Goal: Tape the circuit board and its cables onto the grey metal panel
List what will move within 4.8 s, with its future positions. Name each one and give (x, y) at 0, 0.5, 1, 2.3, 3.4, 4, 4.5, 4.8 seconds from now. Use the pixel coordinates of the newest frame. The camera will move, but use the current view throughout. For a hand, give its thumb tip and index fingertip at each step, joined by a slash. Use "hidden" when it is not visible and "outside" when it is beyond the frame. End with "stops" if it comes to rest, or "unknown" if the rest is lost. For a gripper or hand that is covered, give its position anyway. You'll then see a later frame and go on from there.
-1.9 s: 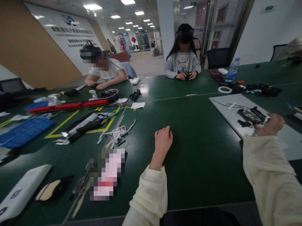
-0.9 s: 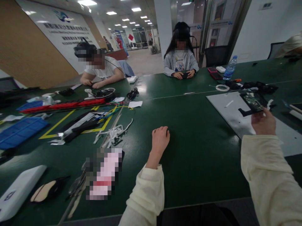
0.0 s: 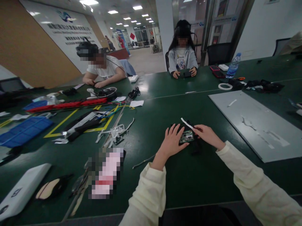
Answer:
long white tape strip: (248, 124) (248, 124) (232, 116) hidden (171, 147) stops
short white tape strip: (232, 103) (232, 103) (232, 103) (232, 103) (169, 136) (173, 140) stops

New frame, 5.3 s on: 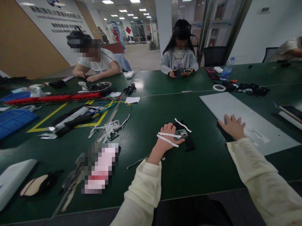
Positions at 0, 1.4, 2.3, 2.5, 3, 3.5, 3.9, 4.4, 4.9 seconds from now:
green circuit board in black bracket with cables: (181, 134) (177, 120) (191, 123) (192, 127) (189, 129) stops
grey metal panel: (238, 121) (207, 132) (190, 138) (187, 138) (187, 138) (191, 138) (192, 139) (191, 138) (190, 139)
long white tape strip: (168, 141) (160, 135) (176, 132) (179, 134) (169, 139) (132, 168) (132, 178) (134, 180) (133, 181)
short white tape strip: (169, 134) (161, 127) (177, 125) (180, 128) (169, 132) (132, 159) (131, 168) (133, 170) (131, 171)
left hand: (183, 140)/(176, 130) (180, 129)/(172, 121) (194, 131)/(185, 122) (194, 135)/(187, 126) (185, 135)/(180, 123) (145, 153)/(144, 150) (146, 157)/(144, 157) (147, 159)/(148, 148) (144, 161)/(146, 149)
right hand: (220, 120)/(226, 116) (202, 157)/(195, 138) (209, 137)/(201, 136) (215, 129)/(208, 127) (203, 129)/(199, 119) (192, 138)/(189, 124) stops

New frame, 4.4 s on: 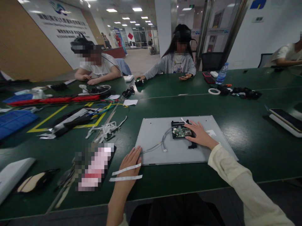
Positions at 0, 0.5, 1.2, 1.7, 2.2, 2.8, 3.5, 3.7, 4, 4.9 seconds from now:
grey metal panel: (182, 139) (181, 139) (180, 141) (175, 140) stops
long white tape strip: (126, 178) (125, 179) (126, 182) (125, 179) (174, 128) (177, 130) (180, 135) (180, 137) (178, 137) (188, 162)
short white tape strip: (126, 169) (124, 170) (125, 174) (124, 170) (175, 123) (177, 126) (181, 129) (180, 131) (184, 128) (192, 136)
left hand: (140, 159)/(141, 148) (137, 161)/(139, 149) (136, 163)/(138, 150) (138, 157)/(138, 146) (182, 124)/(183, 118) (183, 125)/(183, 120) (185, 127)/(184, 120) (185, 130)/(184, 121) (184, 129)/(183, 121) (195, 149)/(192, 138)
right hand: (186, 137)/(184, 126) (185, 137)/(183, 126) (186, 137)/(184, 124) (184, 136)/(182, 123) (190, 125)/(188, 121) (190, 127)/(188, 122) (194, 126)/(190, 124) (190, 130)/(187, 126) (195, 127)/(192, 126) (195, 134)/(193, 132)

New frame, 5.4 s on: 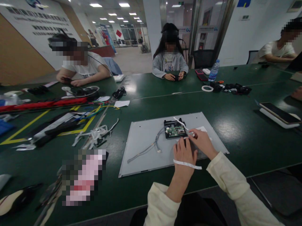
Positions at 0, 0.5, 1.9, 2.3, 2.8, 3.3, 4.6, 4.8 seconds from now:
long white tape strip: (187, 164) (187, 166) (177, 162) (176, 152) (178, 148) (173, 152) (172, 155) (174, 149)
left hand: (194, 151)/(188, 139) (193, 151)/(187, 138) (183, 141)/(183, 134) (183, 138)/(183, 141) (182, 139)/(180, 140) (176, 142)/(174, 139) (175, 145)/(175, 142) (176, 146)/(176, 145)
right hand: (190, 135)/(188, 133) (190, 134)/(188, 132) (191, 133)/(190, 131) (191, 133)/(190, 132) (190, 136)/(189, 134) (195, 135)/(193, 130) (184, 156)/(180, 156) (187, 148)/(184, 147)

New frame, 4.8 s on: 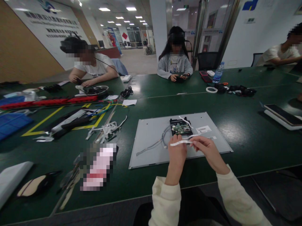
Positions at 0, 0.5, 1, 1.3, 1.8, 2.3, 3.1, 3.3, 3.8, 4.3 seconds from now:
long white tape strip: (181, 143) (166, 129) (163, 133) (164, 134) (162, 134) (161, 133) (164, 135) stops
left hand: (182, 141)/(182, 140) (166, 145)/(164, 136) (164, 144)/(163, 135) (162, 143)/(162, 134) (162, 141)/(163, 136) (163, 140)/(165, 134) (163, 139)/(163, 132) (161, 139)/(162, 131) (163, 137)/(164, 134) (163, 137)/(165, 136)
right hand: (194, 142)/(190, 141) (173, 135)/(170, 131) (169, 140)/(166, 138) stops

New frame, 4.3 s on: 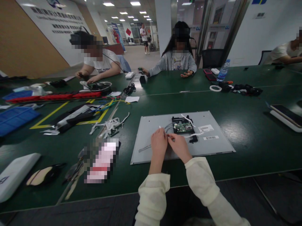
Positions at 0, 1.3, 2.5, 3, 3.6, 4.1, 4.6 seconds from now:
left hand: (164, 134)/(166, 133) (162, 131)/(157, 123) (157, 127)/(155, 121) (156, 127)/(154, 120) (160, 126)/(160, 118) (163, 126)/(164, 119) (194, 141)/(195, 135)
right hand: (169, 138)/(167, 136) (172, 148)/(168, 139) (172, 148)/(169, 139) (180, 150)/(175, 142) (199, 131)/(197, 130) (200, 132)/(198, 130) (197, 133)/(197, 131)

